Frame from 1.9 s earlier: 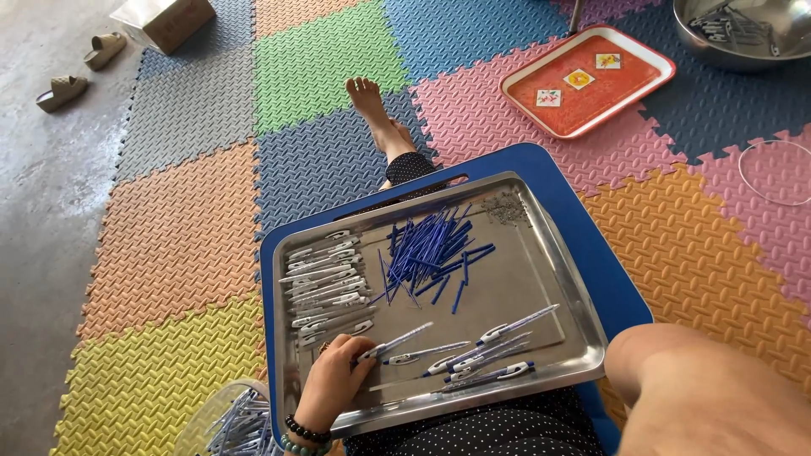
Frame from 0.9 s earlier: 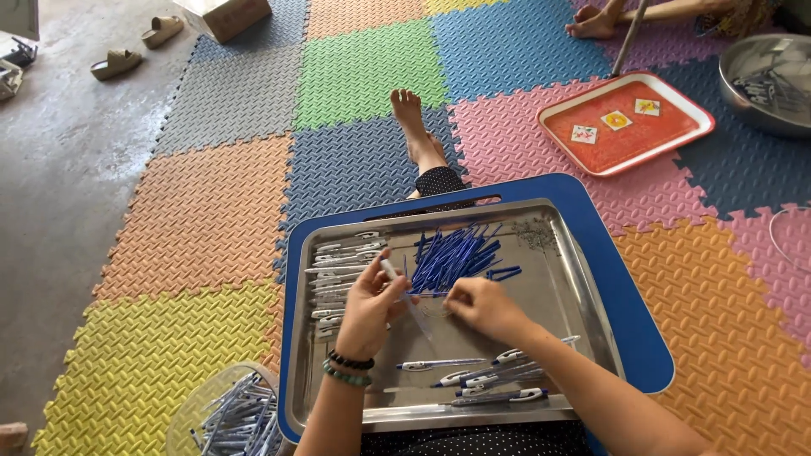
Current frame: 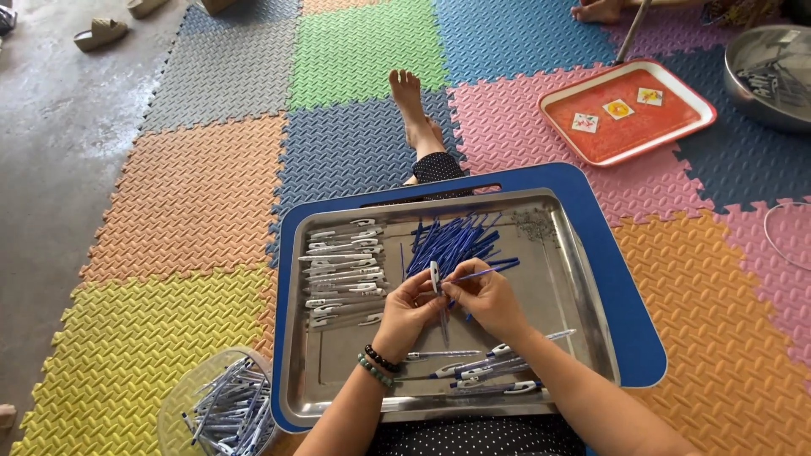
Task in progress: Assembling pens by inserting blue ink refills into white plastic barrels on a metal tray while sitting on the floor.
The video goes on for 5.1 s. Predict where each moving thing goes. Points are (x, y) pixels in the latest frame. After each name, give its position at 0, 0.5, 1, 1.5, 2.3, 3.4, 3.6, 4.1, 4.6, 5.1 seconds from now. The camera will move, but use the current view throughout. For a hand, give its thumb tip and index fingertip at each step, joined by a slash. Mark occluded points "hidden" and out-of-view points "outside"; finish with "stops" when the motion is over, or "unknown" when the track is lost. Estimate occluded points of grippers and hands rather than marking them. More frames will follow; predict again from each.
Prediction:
white pen barrel: (440, 298) (440, 298) (443, 296) (439, 295) (458, 317) (434, 298) (437, 300) (437, 301) stops
blue ink refill: (474, 275) (473, 278) (470, 289) (481, 260) (502, 267) (478, 256) (472, 263) (468, 281) (459, 310) (476, 255)
left hand: (446, 299)/(434, 269) (449, 298)/(435, 271) (451, 296)/(436, 270) (444, 299)/(438, 271) (461, 324)/(465, 303) (433, 295)/(428, 270) (436, 299)/(432, 274) (436, 300)/(429, 275) (438, 300)/(432, 276) (440, 302)/(441, 279)
right hand: (445, 286)/(452, 280) (443, 292)/(448, 286) (442, 293)/(446, 285) (464, 271)/(466, 256) (467, 273)/(467, 280) (461, 265)/(462, 271) (449, 277)/(448, 273) (440, 295)/(444, 288) (436, 298)/(433, 295) (466, 270)/(489, 229)

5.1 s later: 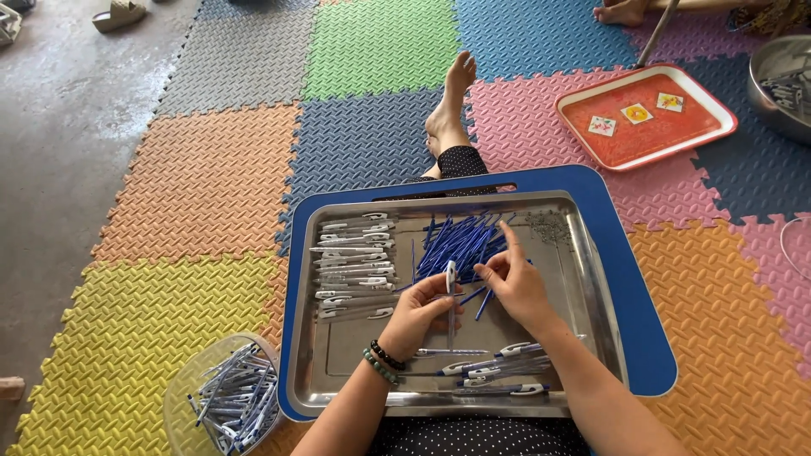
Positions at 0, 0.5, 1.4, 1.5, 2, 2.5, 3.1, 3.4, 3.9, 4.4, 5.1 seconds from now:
white pen barrel: (451, 301) (467, 320) (445, 297) (448, 298) (448, 298) (450, 298) (449, 300) (459, 316) (456, 332) (455, 321) (400, 243)
blue ink refill: (489, 252) (485, 260) (494, 250) (495, 253) (480, 269) (481, 281) (483, 262) (500, 255) (527, 242) (484, 258) (573, 230)
left hand: (451, 299)/(452, 275) (467, 321)/(473, 297) (444, 294)/(440, 265) (447, 296)/(442, 266) (447, 296)/(441, 267) (448, 295)/(440, 267) (450, 298)/(445, 271) (458, 320)/(461, 291) (458, 333)/(468, 292) (456, 315)/(452, 273) (403, 256)/(398, 237)
right hand: (479, 267)/(503, 227) (477, 270)/(477, 284) (481, 258)/(481, 266) (476, 264)/(473, 265) (456, 288)/(458, 276) (450, 291)/(454, 283) (471, 266)/(486, 248) (467, 266)/(469, 276) (547, 227)/(535, 228) (475, 265)/(471, 272) (565, 226)/(567, 232)

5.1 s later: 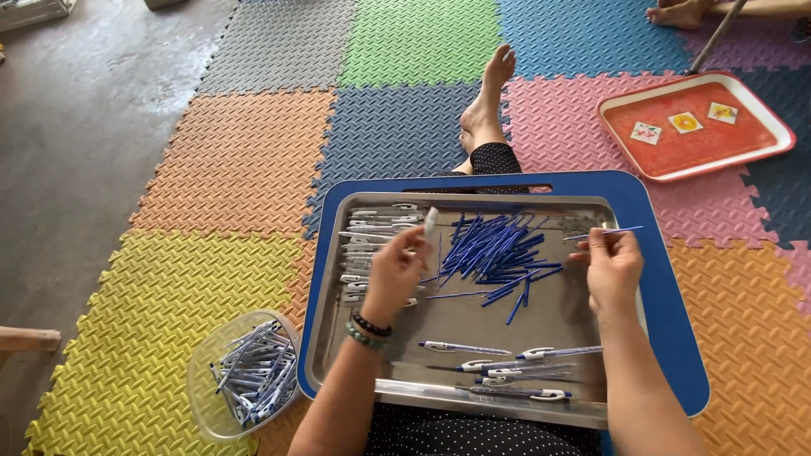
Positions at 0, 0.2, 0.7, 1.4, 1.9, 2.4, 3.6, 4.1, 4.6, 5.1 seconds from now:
white pen barrel: (426, 234) (384, 225) hidden hidden hidden hidden hidden hidden hidden hidden
white pen barrel: (464, 348) (464, 348) (464, 348) (456, 344) (468, 294) (474, 286) (464, 295) (468, 293) (462, 291) (471, 303)
blue ink refill: (604, 233) (612, 232) (617, 230) (458, 295) (505, 255) (526, 257) (505, 280) (499, 297) (507, 276) (507, 263)
left hand: (428, 248)/(424, 229) (384, 230)/(392, 223) (413, 267)/(422, 256) (426, 346)/(427, 337) (475, 269)/(482, 265) (478, 296)/(487, 273) (467, 297)/(465, 269) (472, 298)/(465, 265) (464, 293)/(463, 266) (472, 308)/(477, 285)
right hand: (597, 228)/(599, 235) (609, 227)/(610, 232) (612, 224)/(610, 225) (490, 303)/(492, 300) (504, 268)/(495, 275) (503, 272)/(502, 269) (470, 290)/(474, 284) (470, 289)/(474, 286) (472, 282)/(481, 273) (505, 252)/(498, 260)

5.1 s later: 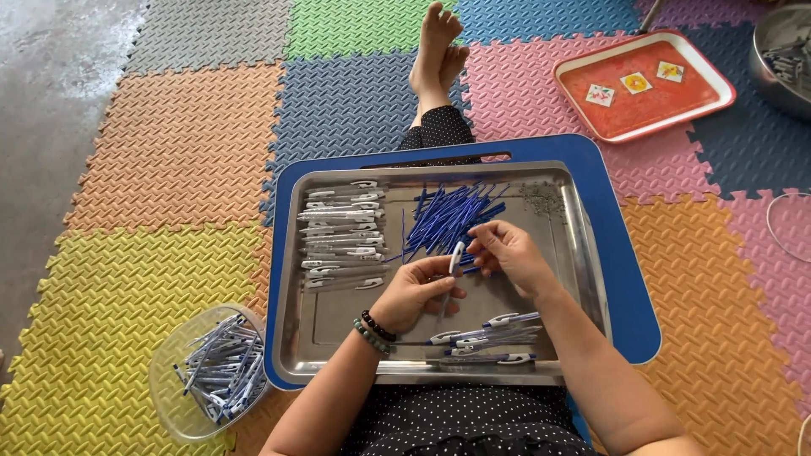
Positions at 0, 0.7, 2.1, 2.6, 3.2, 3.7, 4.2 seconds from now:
white pen barrel: (450, 276) (458, 291) (446, 297) (343, 240) hidden hidden hidden
white pen barrel: (468, 334) (468, 334) (468, 334) (468, 334) (475, 339) (432, 317) (431, 260)
blue ink refill: (483, 234) (527, 212) (488, 228) (501, 216) (493, 229) (456, 270) (477, 234)
left hand: (451, 281)/(455, 258) (459, 298)/(469, 272) (453, 276)/(460, 262) (331, 231)/(318, 228) (439, 349)/(443, 339) (412, 320)/(417, 307) (420, 227)/(429, 218)
right hand: (480, 223)/(474, 232) (549, 196)/(536, 202) (486, 222)/(485, 228) (499, 214)/(495, 216) (488, 234)/(485, 238) (452, 261)/(452, 266) (476, 230)/(473, 230)

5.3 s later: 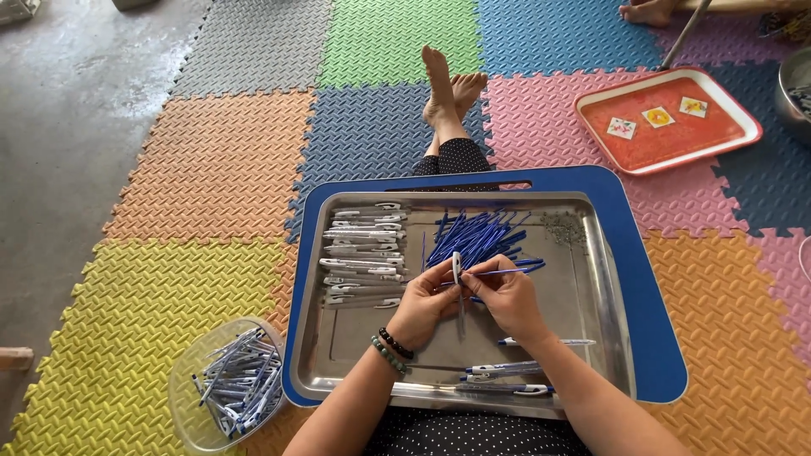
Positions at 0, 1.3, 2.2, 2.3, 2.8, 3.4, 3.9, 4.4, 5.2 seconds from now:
white pen barrel: (459, 291) (468, 305) (463, 302) (470, 303) (471, 327) (444, 293) (427, 285) (365, 257) hidden
white pen barrel: (546, 342) (546, 342) (546, 342) (546, 342) (546, 342) (546, 342) (546, 342) (546, 342) (520, 328)
blue ink refill: (497, 272) (497, 253) (500, 243) (494, 249) (503, 262) (488, 271) (485, 276) (577, 231) (561, 237)
left hand: (458, 287)/(454, 257) (468, 303)/(471, 275) (462, 306)/(466, 267) (469, 308)/(473, 268) (474, 310)/(487, 302) (445, 282)/(456, 287) (428, 270)/(441, 274) (356, 258)/(342, 241) (498, 326)/(501, 317)
right hand: (464, 280)/(471, 276) (482, 255)/(479, 268) (488, 252)/(490, 248) (491, 253)/(478, 264) (514, 245)/(501, 251) (496, 259)/(487, 269) (491, 262)/(485, 268) (569, 226)/(570, 233) (535, 240)/(543, 234)

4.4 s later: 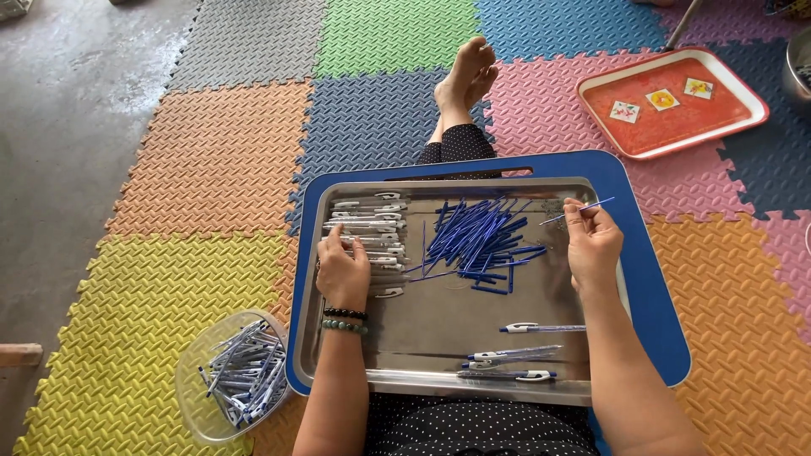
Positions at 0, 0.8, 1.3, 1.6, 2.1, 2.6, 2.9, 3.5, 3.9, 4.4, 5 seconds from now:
white pen barrel: (542, 328) (519, 308) (454, 269) (468, 298) (466, 299) (467, 300) (466, 307) (469, 302) (467, 310) (463, 307) (452, 272)
blue ink refill: (578, 210) (561, 216) (507, 232) (490, 244) (488, 244) (487, 245) (489, 252) (491, 243) (488, 245) (488, 241) (521, 227)
left hand: (355, 241)/(340, 225) (497, 307)/(501, 297) (441, 249)/(449, 241) (469, 267)/(473, 262) (470, 271)/(473, 269) (471, 275)/(471, 272) (473, 281)/(472, 279) (478, 295)/(475, 273) (477, 294)/(471, 268) (470, 286)/(472, 270) (448, 262)/(441, 226)
right hand: (569, 205)/(571, 213) (535, 220)/(543, 214) (486, 241)/(486, 239) (478, 253)/(477, 250) (473, 254)/(476, 252) (476, 255)/(478, 252) (475, 260)/(478, 258) (480, 258)/(480, 256) (473, 255)/(477, 253) (474, 252)/(476, 250) (493, 236)/(494, 234)

